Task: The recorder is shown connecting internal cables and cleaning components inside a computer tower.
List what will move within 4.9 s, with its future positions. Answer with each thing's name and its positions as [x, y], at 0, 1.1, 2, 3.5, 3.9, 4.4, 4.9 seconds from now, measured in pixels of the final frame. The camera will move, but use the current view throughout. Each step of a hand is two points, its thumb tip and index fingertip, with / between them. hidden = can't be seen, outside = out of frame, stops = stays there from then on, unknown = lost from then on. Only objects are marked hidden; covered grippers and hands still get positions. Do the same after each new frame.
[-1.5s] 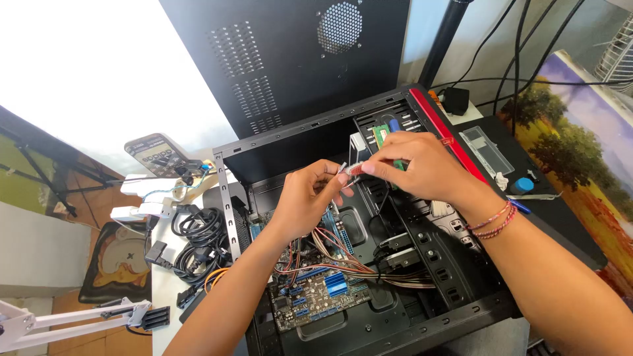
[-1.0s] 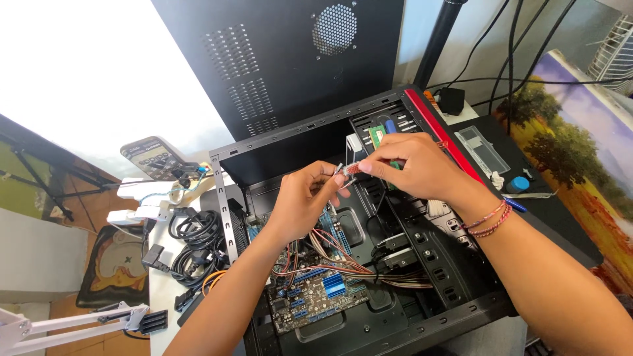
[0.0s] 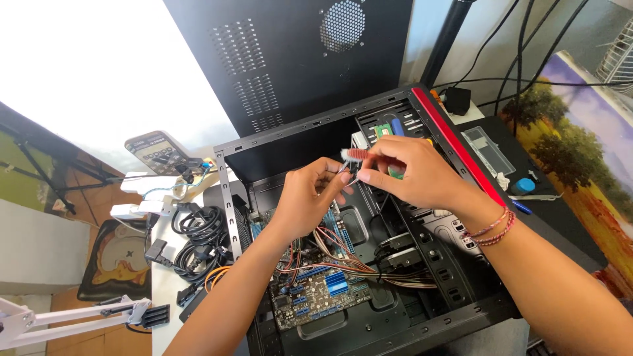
red toothbrush: [376, 157] [381, 167] [380, 169] [386, 162] [378, 171] stops
left hand: [349, 175]/[346, 175] [350, 183]/[348, 171] [350, 184]/[347, 185] [352, 182]/[349, 184] [350, 184]/[352, 189] [351, 184]/[355, 191] [350, 184]/[357, 190]
right hand: [363, 176]/[372, 171] [372, 173]/[380, 167] [368, 179]/[376, 171] [381, 173]/[385, 163] [373, 183]/[379, 174] stops

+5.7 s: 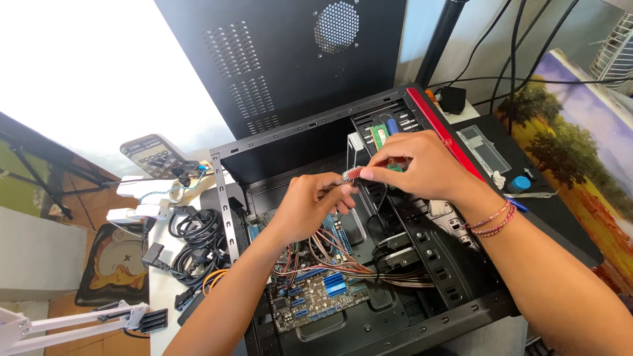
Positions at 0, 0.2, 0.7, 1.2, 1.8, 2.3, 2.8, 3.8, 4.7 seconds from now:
red toothbrush: [374, 168] [373, 167] [380, 166] [382, 148] [365, 166] [367, 172] [370, 166] [372, 164] [379, 147]
left hand: [349, 187]/[355, 192] [350, 188]/[355, 193] [348, 185]/[354, 190] [341, 177]/[346, 183] [344, 177]/[349, 174] [347, 192]/[348, 180] [342, 180]/[343, 170] [346, 183]/[345, 176] [338, 173]/[336, 168]
right hand: [364, 178]/[371, 172] [364, 176]/[371, 170] [372, 176]/[377, 170] [370, 156]/[372, 154] [353, 179]/[357, 166] [355, 183]/[353, 176] [368, 169]/[363, 166] [370, 165]/[369, 162] [379, 147]/[375, 143]

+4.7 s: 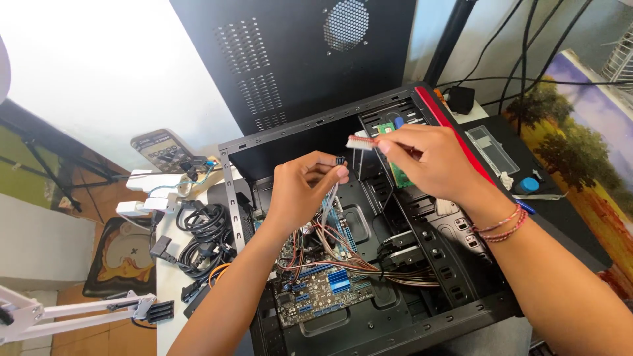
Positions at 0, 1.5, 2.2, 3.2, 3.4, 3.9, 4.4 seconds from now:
red toothbrush: [384, 145] [366, 153] [371, 151] [370, 158] [367, 170] [372, 167] [370, 160]
bundle of thin colored connector wires: [329, 206] [345, 194] [346, 201] stops
left hand: [343, 170]/[341, 165] [345, 182]/[348, 146] [350, 191]/[352, 144] [351, 195]/[349, 139] stops
right hand: [383, 145]/[379, 141] [356, 180]/[358, 167] [378, 154]/[377, 147] [388, 160]/[373, 150] [385, 171]/[367, 164] [389, 163]/[375, 154] [386, 160]/[373, 151]

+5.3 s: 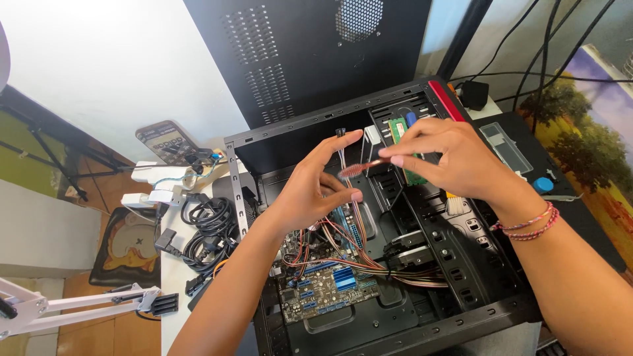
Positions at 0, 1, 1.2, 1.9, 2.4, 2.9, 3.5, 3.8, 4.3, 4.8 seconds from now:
red toothbrush: [380, 162] [387, 152] [388, 171] [390, 169] [390, 165] [396, 155] [387, 167] [385, 164] [383, 136] [383, 137]
bundle of thin colored connector wires: [354, 202] [354, 201] [355, 202] [355, 204] [355, 204] [354, 202] [355, 202] [354, 203] [356, 199] [364, 194]
left hand: [360, 197]/[359, 133] [361, 196]/[359, 131] [361, 198]/[360, 132] [364, 198]/[363, 134] [360, 194]/[361, 134] [359, 194]/[356, 130] [359, 196]/[356, 128] [359, 197]/[356, 129] [363, 199]/[358, 133] [372, 209]/[376, 149]
right hand: [398, 163]/[384, 153] [403, 153]/[404, 153] [400, 168]/[399, 165] [402, 172]/[402, 168] [402, 165]/[401, 163] [412, 162]/[403, 151] [404, 171]/[392, 161] [404, 168]/[392, 156] [370, 175]/[366, 170] [363, 171]/[359, 167]

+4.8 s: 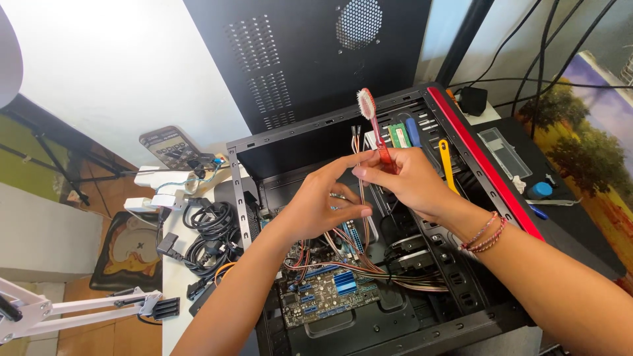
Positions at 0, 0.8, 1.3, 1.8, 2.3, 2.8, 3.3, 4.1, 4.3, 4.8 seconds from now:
red toothbrush: [380, 140] [388, 167] [383, 178] [376, 174] [381, 178] [380, 183] [380, 190] [382, 204] [377, 192] [375, 192]
bundle of thin colored connector wires: [362, 197] [356, 198] [350, 199] [346, 200] [342, 197] stops
left hand: [370, 212]/[373, 153] [354, 197]/[357, 150] [343, 174]/[346, 150] [339, 173]/[344, 150] stops
right hand: [361, 175]/[357, 171] [404, 163]/[397, 161] [399, 178]/[392, 171] [391, 171]/[386, 164] [395, 172]/[394, 165] [394, 180]/[391, 172] [393, 188]/[390, 182] [394, 200]/[391, 193] [391, 190]/[387, 181] [390, 188]/[387, 181]

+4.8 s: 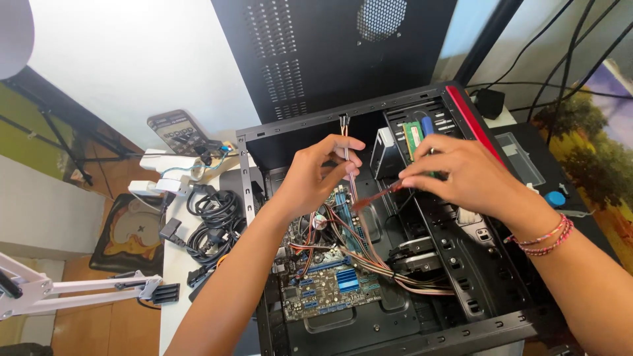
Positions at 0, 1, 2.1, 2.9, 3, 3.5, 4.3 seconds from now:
red toothbrush: [392, 188] [392, 187] [390, 195] [388, 215] [389, 232] [388, 223] [388, 202]
right hand: [407, 185]/[405, 177] [409, 185]/[405, 177] [401, 195]/[401, 187] [397, 212]/[401, 205] [400, 228]/[398, 219] [398, 221]/[400, 213] [398, 200]/[398, 190]

